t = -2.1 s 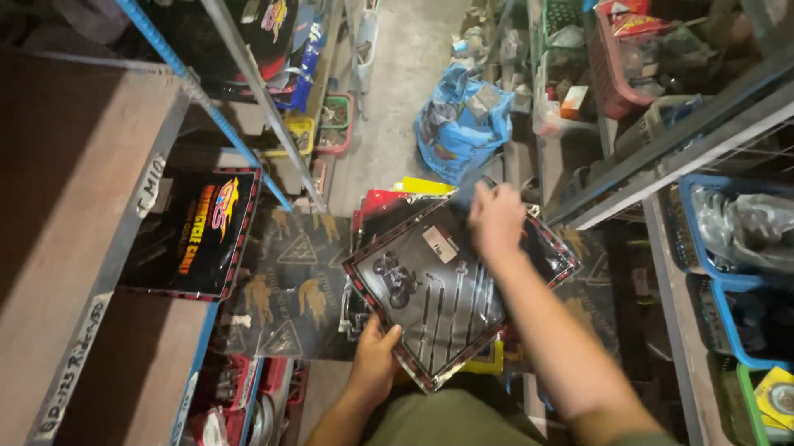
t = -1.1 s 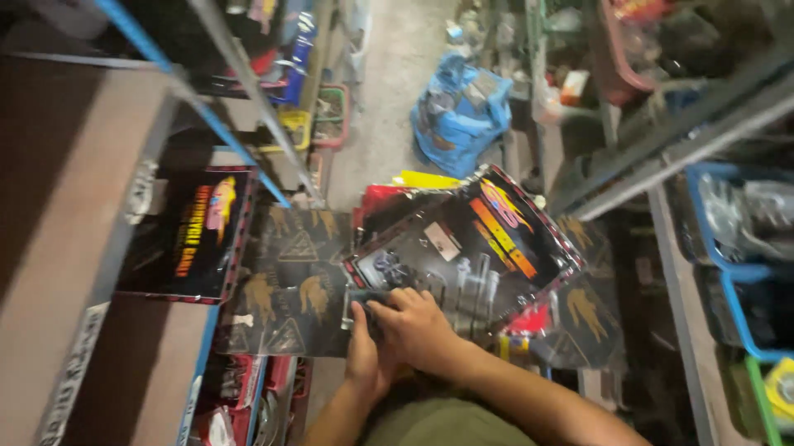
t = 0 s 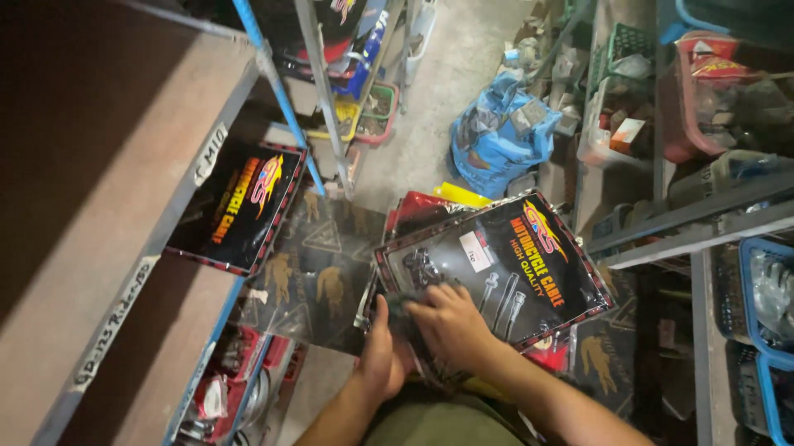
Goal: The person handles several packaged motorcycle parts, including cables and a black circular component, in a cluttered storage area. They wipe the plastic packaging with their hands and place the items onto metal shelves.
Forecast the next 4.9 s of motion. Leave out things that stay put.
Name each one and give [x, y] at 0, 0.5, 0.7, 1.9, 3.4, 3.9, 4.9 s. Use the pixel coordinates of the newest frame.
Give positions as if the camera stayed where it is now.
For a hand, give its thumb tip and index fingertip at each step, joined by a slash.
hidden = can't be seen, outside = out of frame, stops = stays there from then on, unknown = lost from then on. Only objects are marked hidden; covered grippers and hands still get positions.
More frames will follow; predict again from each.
small blue-gray wiping cloth: [409, 311] [462, 216] [518, 206] [505, 322] [549, 220] [545, 296] [428, 258]
left hand: [378, 298]/[425, 302] [406, 316]/[417, 302] [407, 316]/[418, 303] [416, 310]/[424, 296] [416, 316]/[421, 305] [417, 315]/[424, 302] [410, 318]/[417, 307]
right hand: [418, 322]/[405, 305] [475, 224]/[477, 223] [522, 210]/[525, 204] [501, 343]/[501, 328] [554, 243]/[553, 223] [550, 314]/[553, 286] [442, 271]/[436, 244]

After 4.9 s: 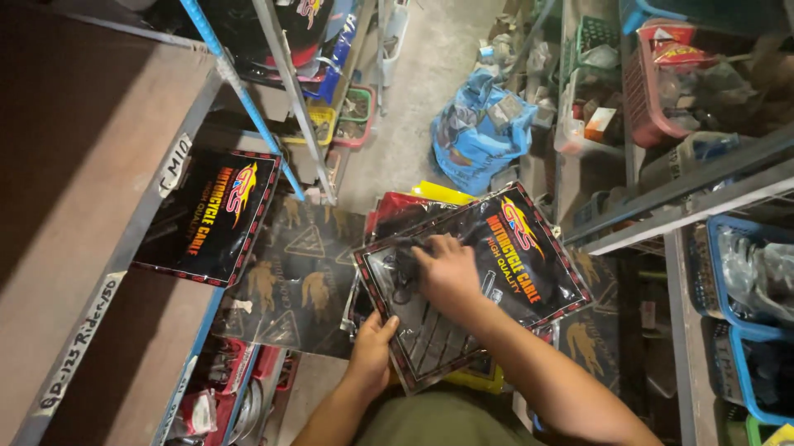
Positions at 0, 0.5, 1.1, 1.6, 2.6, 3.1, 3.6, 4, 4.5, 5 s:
small blue-gray wiping cloth: [411, 260] [477, 228] [443, 297] [416, 268] [422, 283] [409, 293] [372, 309] [369, 243] [507, 190] [569, 291]
right hand: [425, 272]/[418, 246] [490, 246]/[485, 224] [457, 314]/[450, 291] [433, 281]/[423, 256] [436, 295]/[428, 276] [422, 307]/[414, 283] [397, 321]/[380, 305] [386, 259]/[379, 244] [512, 198]/[512, 197] [574, 305]/[575, 292]

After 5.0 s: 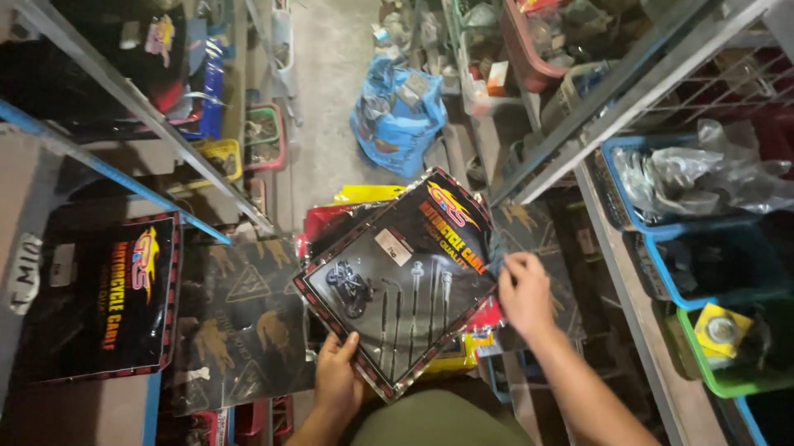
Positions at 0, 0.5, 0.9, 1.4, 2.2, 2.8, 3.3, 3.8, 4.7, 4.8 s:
small blue-gray wiping cloth: [498, 260] [362, 361] [308, 313] [443, 209] [454, 252] [415, 219] [324, 287] [352, 237] [405, 331] [436, 279]
left hand: [355, 338]/[359, 326] [328, 326]/[351, 310] [308, 337]/[351, 315] [343, 340]/[348, 325] [352, 331]/[360, 322] [351, 337]/[359, 329] [354, 345]/[357, 328] [351, 341]/[353, 327] stops
right hand: [504, 272]/[503, 259] [384, 374]/[369, 368] [325, 331]/[315, 316] [450, 226]/[446, 207] [461, 276]/[455, 255] [418, 240]/[416, 220] [339, 293]/[326, 275] [349, 248]/[347, 241] [427, 344]/[404, 322] [458, 309]/[440, 280]

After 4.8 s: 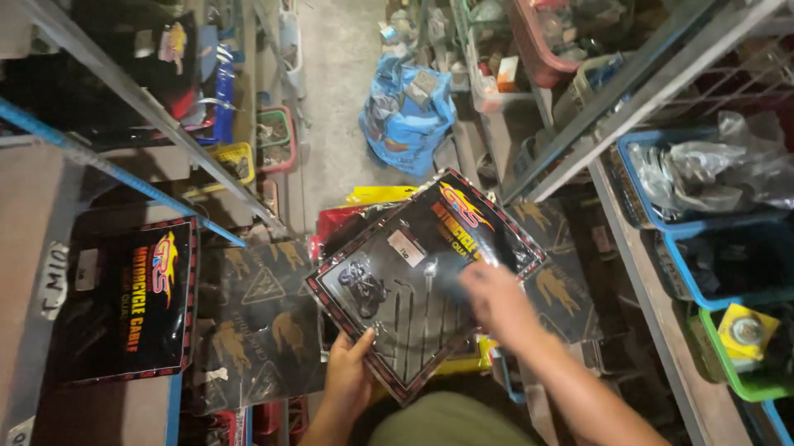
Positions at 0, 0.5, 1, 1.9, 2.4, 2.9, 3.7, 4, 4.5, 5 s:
red-bordered motorcycle cable package: [426, 282] [423, 281] [435, 281] [436, 278] [419, 267] [410, 269] [419, 275] [427, 277] [431, 271] [424, 273]
small blue-gray wiping cloth: [454, 278] [368, 318] [410, 266] [364, 297] [358, 272] [401, 259] [366, 287] [425, 199] [381, 259] [376, 299]
left hand: [369, 334]/[372, 322] [363, 331]/[373, 326] [386, 339]/[390, 335] [381, 335]/[390, 339] [357, 312]/[360, 326] [355, 310]/[360, 321] [357, 317]/[358, 331] [370, 323]/[377, 333] [374, 334]/[380, 329] [352, 334]/[373, 336]
right hand: [476, 307]/[457, 278] [385, 327]/[371, 311] [422, 280]/[410, 264] [385, 306]/[367, 294] [376, 299]/[367, 279] [418, 282]/[408, 261] [389, 301]/[376, 283] [429, 227]/[417, 205] [392, 280]/[374, 264] [398, 314]/[380, 294]

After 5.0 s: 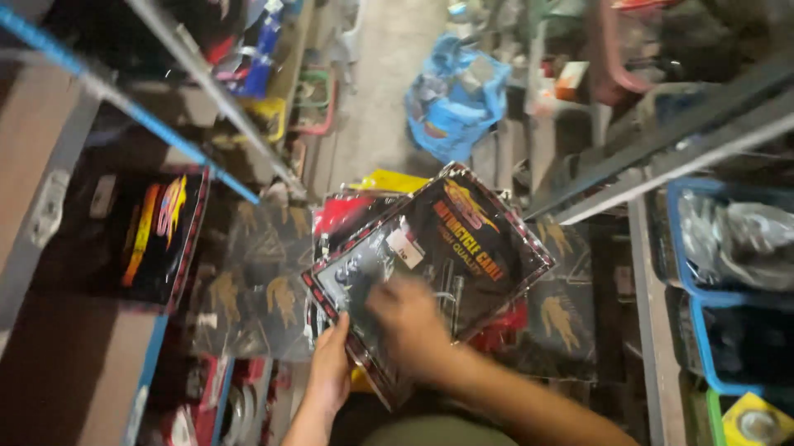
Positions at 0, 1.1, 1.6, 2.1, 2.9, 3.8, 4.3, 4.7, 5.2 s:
red-bordered motorcycle cable package: [428, 279] [389, 289] [384, 299] [391, 301] [303, 350] [248, 324] [215, 313] [180, 254] [170, 239]
small blue-gray wiping cloth: [367, 297] [436, 228] [454, 202] [381, 307] [461, 245] [520, 232] stops
left hand: [342, 320]/[362, 327] [348, 326]/[352, 336] [335, 328]/[343, 324] [316, 324]/[323, 308] [237, 396]/[241, 373] [324, 410]/[313, 363] [324, 376]/[311, 339] [194, 316]/[198, 305] [243, 307]/[246, 301]
right hand: [389, 315]/[375, 291] [402, 250]/[403, 223] [422, 227]/[416, 204] [386, 344]/[364, 323] [451, 285]/[442, 268] [333, 278]/[305, 238] [331, 212]/[309, 186] [261, 172]/[247, 150] [287, 203]/[287, 204]

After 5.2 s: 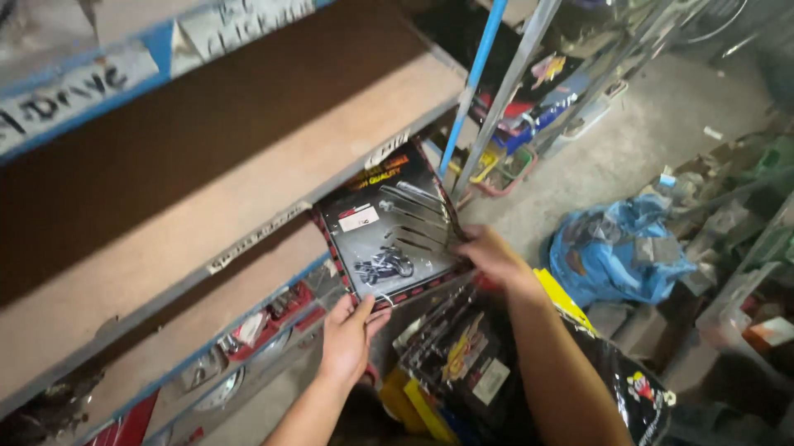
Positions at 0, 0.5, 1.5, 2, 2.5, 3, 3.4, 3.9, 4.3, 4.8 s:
red-bordered motorcycle cable package: [387, 221] [382, 203] [368, 196] stops
small blue-gray wiping cloth: [602, 423] [602, 423] [602, 423] [602, 423] [602, 423] [549, 405] [469, 360] [487, 341] [578, 368] [539, 343]
black package with coiled part: [527, 372] [527, 372] [527, 372] [527, 372] [527, 372] [515, 368] [512, 382] stops
left hand: [367, 299]/[370, 296] [363, 277]/[369, 282] [340, 251]/[345, 262] [337, 252]/[349, 259] [357, 279]/[375, 285] [468, 343]/[456, 306] [451, 332]/[446, 324] [442, 331]/[439, 324] [446, 331]/[441, 324] [445, 330]/[444, 319]
right hand: [458, 248]/[455, 247] [447, 228]/[445, 219] [422, 192]/[428, 199] [430, 196]/[429, 200] [442, 220]/[445, 208] [565, 432]/[591, 416] [488, 391]/[499, 370] [508, 362]/[524, 349] [576, 379]/[601, 369] [535, 364]/[559, 338]

